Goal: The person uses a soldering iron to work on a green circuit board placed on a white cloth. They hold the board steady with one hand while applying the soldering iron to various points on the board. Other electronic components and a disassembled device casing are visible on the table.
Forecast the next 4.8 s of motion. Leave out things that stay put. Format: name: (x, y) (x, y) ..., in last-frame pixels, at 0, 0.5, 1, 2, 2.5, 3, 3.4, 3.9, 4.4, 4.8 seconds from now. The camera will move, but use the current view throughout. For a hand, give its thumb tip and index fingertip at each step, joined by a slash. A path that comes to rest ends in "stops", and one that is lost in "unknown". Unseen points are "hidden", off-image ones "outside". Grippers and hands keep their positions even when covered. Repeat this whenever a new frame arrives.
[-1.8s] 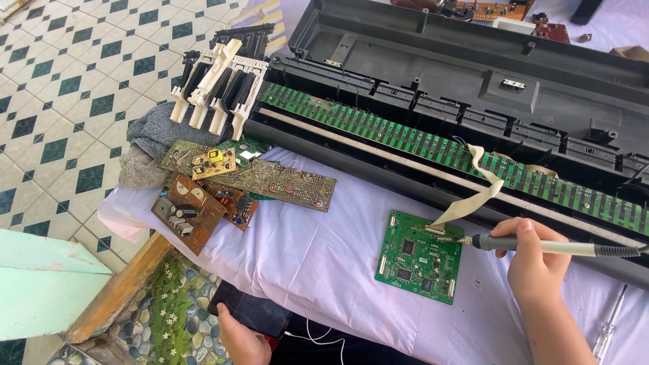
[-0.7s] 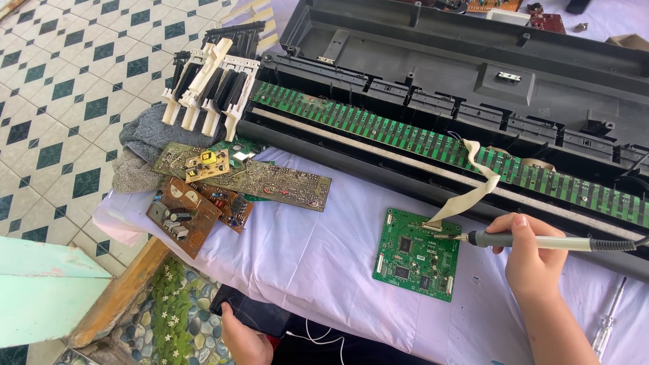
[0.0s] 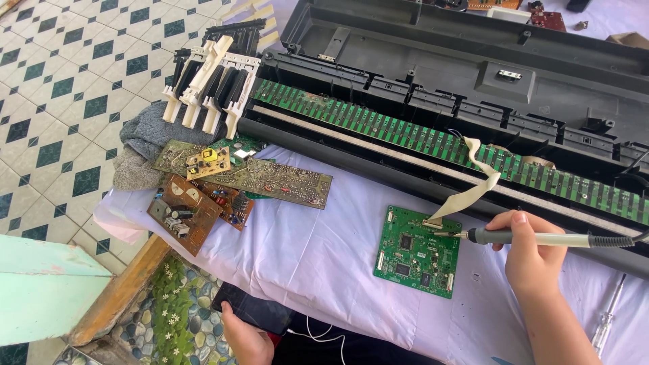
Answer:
black smartphone: (253, 308) (254, 308) (256, 308) (259, 306) (261, 306) (271, 304) (277, 300) hidden hidden hidden
left hand: (223, 305)/(239, 296) (223, 305)/(241, 293) (216, 311)/(233, 292) (228, 304)/(245, 286) (239, 307)/(243, 323) (246, 297)/(259, 285) (246, 284)/(269, 270) (236, 276)/(257, 262) (274, 288)/(255, 269) (421, 224)/(422, 222)

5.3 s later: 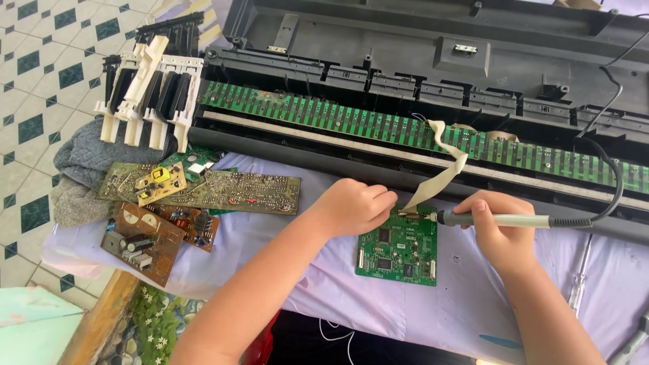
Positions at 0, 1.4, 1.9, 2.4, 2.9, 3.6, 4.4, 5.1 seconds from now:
left hand: (387, 203)/(381, 206) (382, 206)/(385, 206) (391, 225)/(393, 210) (392, 229)/(392, 210) (392, 229)/(392, 209) (387, 217)/(393, 208) (385, 214)/(393, 209) (384, 211)/(394, 208)
right hand: (476, 198)/(457, 214) (483, 193)/(466, 210) (477, 194)/(461, 212) (474, 195)/(459, 212) (487, 191)/(468, 211) (473, 196)/(458, 214) (482, 193)/(467, 211) (477, 204)/(465, 210)

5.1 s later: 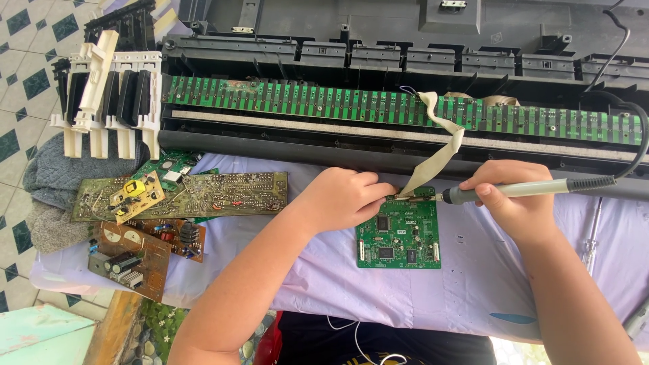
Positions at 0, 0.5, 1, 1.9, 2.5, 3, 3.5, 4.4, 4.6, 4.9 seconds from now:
gray and white soldering iron: (505, 191) (504, 191) (510, 189) (493, 202) (487, 202) stops
left hand: (380, 199)/(390, 193) (380, 198)/(389, 194) (381, 197)/(389, 194) (371, 195)/(390, 192) (389, 214)/(388, 194) (384, 218)/(390, 194) stops
right hand: (479, 183)/(466, 189) (468, 183)/(461, 191) (482, 168)/(469, 189) (458, 192)/(451, 206) stops

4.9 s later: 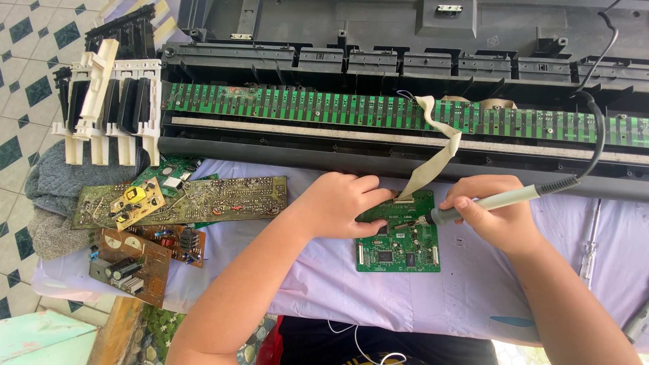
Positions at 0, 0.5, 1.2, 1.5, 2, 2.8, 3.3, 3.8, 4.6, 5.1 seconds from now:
left hand: (383, 222)/(388, 197) (383, 222)/(388, 197) (383, 222)/(388, 197) (383, 222)/(388, 197) (383, 221)/(388, 197) (383, 222)/(388, 197) (383, 221)/(387, 197) (382, 220)/(386, 197) (383, 219)/(387, 197) (375, 204)/(388, 196)
right hand: (455, 197)/(447, 211) (457, 194)/(447, 208) (456, 196)/(448, 209) (456, 195)/(447, 208) (455, 198)/(447, 210) (459, 203)/(448, 210) (462, 200)/(447, 207) (448, 222)/(438, 219) (446, 212)/(442, 220) (449, 210)/(444, 220)

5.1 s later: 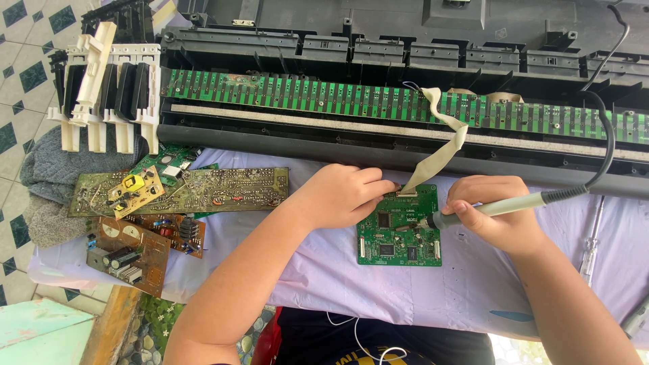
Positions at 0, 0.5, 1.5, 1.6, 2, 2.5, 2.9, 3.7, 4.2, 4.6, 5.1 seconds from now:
gray and white soldering iron: (488, 210) (481, 214) (477, 226) (477, 226) (478, 225) (477, 226) (477, 226) (496, 211) (492, 205) (494, 213) (489, 218)
right hand: (454, 203)/(448, 214) (444, 208)/(441, 212) (438, 220)/(438, 223) (439, 224)/(437, 225) (439, 220)/(437, 221) (438, 220)/(437, 220) (439, 222)/(437, 224) (460, 198)/(452, 210) (459, 192)/(450, 204) (459, 201)/(448, 212) (457, 204)/(448, 217)

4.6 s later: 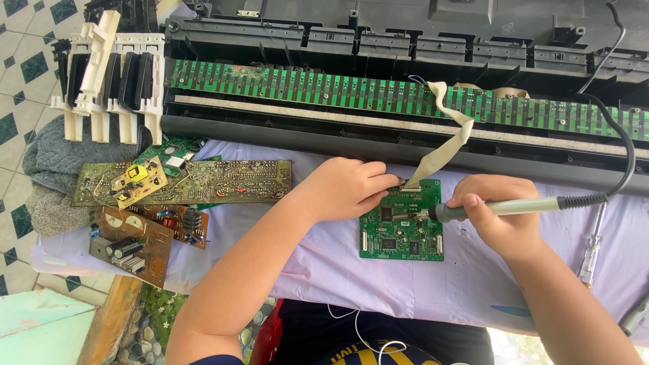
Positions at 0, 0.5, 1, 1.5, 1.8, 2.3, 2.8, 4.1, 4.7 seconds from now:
gray and white soldering iron: (498, 208) (493, 213) (488, 205) (485, 211) (486, 212) (489, 201) (490, 202) (498, 201) (497, 200)
left hand: (381, 191)/(394, 184) (382, 191)/(394, 183) (378, 189)/(394, 182) (379, 189)/(393, 184) (381, 190)/(395, 184) (361, 200)/(386, 191) (245, 306)/(250, 293) (249, 300)/(266, 285) (264, 304)/(251, 292)
right hand: (464, 195)/(452, 207) (461, 198)/(451, 212) (456, 189)/(447, 202) (451, 200)/(443, 213) (455, 199)/(444, 210) (455, 183)/(447, 201) (460, 186)/(447, 203) (466, 182)/(453, 198) (465, 182)/(453, 197)

